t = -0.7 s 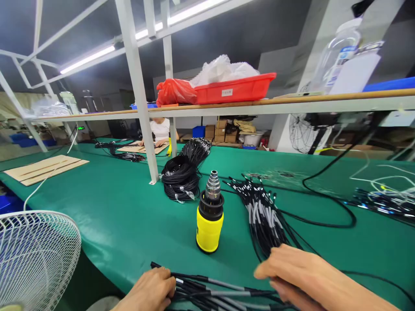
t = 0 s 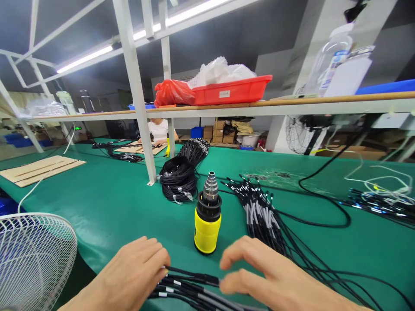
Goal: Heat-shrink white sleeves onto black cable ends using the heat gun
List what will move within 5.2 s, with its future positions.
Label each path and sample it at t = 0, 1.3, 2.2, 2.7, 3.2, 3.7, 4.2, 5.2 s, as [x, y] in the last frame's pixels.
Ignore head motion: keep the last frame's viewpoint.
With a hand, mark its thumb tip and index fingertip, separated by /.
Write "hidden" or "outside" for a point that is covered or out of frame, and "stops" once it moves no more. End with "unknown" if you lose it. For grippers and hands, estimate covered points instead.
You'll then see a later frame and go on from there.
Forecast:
black cable with white sleeve: [185, 273] [216, 170] [214, 170] stops
left hand: [164, 271]/[163, 281] [203, 162]/[195, 180] [202, 160]/[192, 180] [203, 162]/[197, 177] [205, 169]/[198, 175] [204, 163]/[194, 180] [201, 158]/[194, 178] [201, 159]/[195, 178]
right hand: [234, 305]/[221, 299] [222, 167]/[233, 173] [218, 167]/[229, 171] [223, 167]/[228, 178] [223, 171]/[226, 177] [222, 169]/[227, 179] [223, 171]/[226, 183] [223, 170]/[227, 183]

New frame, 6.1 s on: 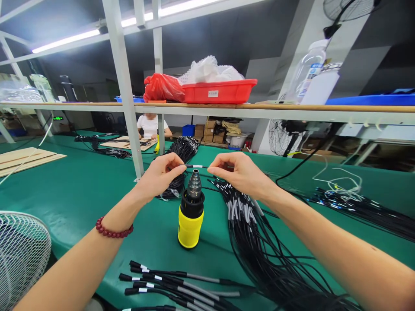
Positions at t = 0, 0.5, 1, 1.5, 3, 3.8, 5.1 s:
black cable with white sleeve: [198, 166] [242, 166] [251, 182] hidden hidden hidden hidden
black cable with white sleeve: hidden hidden [182, 276] [190, 252] [197, 168] stops
left hand: [188, 166]/[183, 171] [167, 198]/[161, 202] [145, 275]/[149, 275] [147, 231]/[145, 238] [188, 165]/[181, 172] [186, 161]/[180, 175] [185, 160]/[179, 171]
right hand: [206, 168]/[212, 176] [241, 175]/[242, 183] [254, 182]/[252, 183] [273, 162]/[267, 163] [204, 167]/[209, 173] [205, 167]/[208, 177] [204, 167]/[205, 175]

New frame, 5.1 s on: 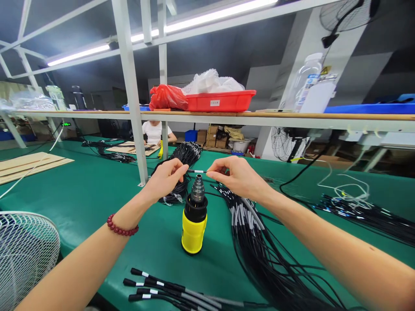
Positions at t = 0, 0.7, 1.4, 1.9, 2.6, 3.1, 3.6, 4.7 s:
black cable with white sleeve: [199, 171] [199, 172] [201, 174] [199, 172] [198, 173] [198, 175] [200, 172] [243, 203]
left hand: [189, 165]/[184, 176] [190, 164]/[179, 182] [190, 162]/[183, 185] [191, 166]/[186, 180] [190, 171]/[184, 177] [189, 164]/[179, 186] [191, 165]/[182, 186] [146, 270]/[150, 264]
right hand: [207, 172]/[209, 180] [208, 173]/[212, 182] [209, 172]/[214, 186] [207, 173]/[212, 181] [209, 174]/[212, 180] [208, 171]/[213, 186] [210, 171]/[217, 180] [247, 201]/[250, 205]

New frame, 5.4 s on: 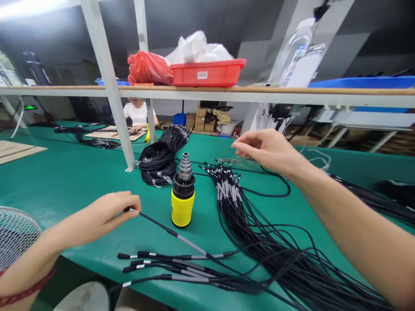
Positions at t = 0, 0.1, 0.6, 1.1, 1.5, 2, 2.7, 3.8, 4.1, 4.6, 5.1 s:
black cable with white sleeve: hidden hidden hidden hidden hidden [223, 170] [185, 165] [187, 150] [187, 149] [187, 148] [182, 153]
black cable with white sleeve: [170, 232] [178, 218] [189, 147] [187, 158] [165, 234] [158, 243] stops
left hand: [138, 212]/[135, 219] [146, 198]/[143, 204] [178, 146]/[166, 155] [171, 152]/[157, 170] [134, 207]/[123, 221] [134, 209]/[133, 212] [156, 146]/[160, 177] [178, 145]/[169, 159] [179, 147]/[171, 156] [178, 144]/[170, 156] [172, 149]/[166, 157]
right hand: [231, 147]/[232, 152] [225, 147]/[223, 152] [194, 148]/[208, 156] [193, 156]/[209, 164] [223, 165]/[224, 168] [218, 164]/[220, 166] [219, 173]/[213, 182] [198, 147]/[202, 160] [197, 147]/[201, 158] [198, 147]/[202, 159] [192, 153]/[200, 164]

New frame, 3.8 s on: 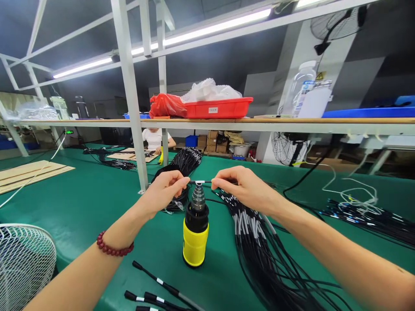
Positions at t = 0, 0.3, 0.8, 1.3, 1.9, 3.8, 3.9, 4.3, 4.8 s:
black cable with white sleeve: [200, 182] [200, 181] [200, 179] [196, 185] [195, 209] hidden hidden hidden hidden
left hand: [191, 177]/[183, 189] [192, 178]/[184, 187] [191, 176]/[183, 186] [186, 181]/[180, 189] [179, 199]/[173, 220] unknown
right hand: [211, 179]/[215, 193] [210, 179]/[214, 190] [211, 179]/[216, 191] [205, 186]/[213, 196] [211, 209]/[213, 219] unknown

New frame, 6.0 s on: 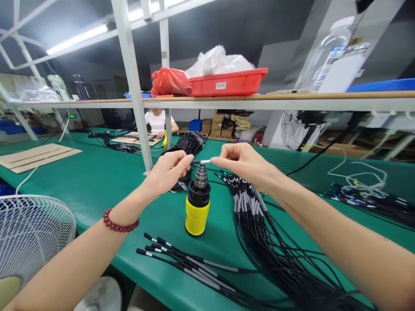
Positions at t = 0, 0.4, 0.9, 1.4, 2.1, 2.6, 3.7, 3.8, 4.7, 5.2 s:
black cable with white sleeve: [205, 162] [204, 159] [204, 160] [203, 158] [204, 159] [203, 159] [204, 159] [204, 159] [233, 174] [245, 179]
black cable with white sleeve: [191, 257] [191, 257] [191, 257] [191, 257] [191, 257] [191, 257] [191, 257] [191, 257] [191, 257] [192, 247]
left hand: [194, 154]/[187, 170] [195, 151]/[186, 167] [196, 153]/[186, 166] [195, 155]/[189, 163] [194, 153]/[189, 167] [194, 155]/[187, 162] [194, 156]/[189, 163] [193, 153]/[188, 166] [164, 231]/[163, 230] [165, 236]/[162, 241]
right hand: [209, 158]/[228, 164] [207, 157]/[226, 163] [208, 158]/[225, 163] [211, 158]/[218, 168] [213, 159]/[214, 169] [212, 160]/[214, 167] [213, 160]/[217, 167] [213, 159]/[217, 170] unknown

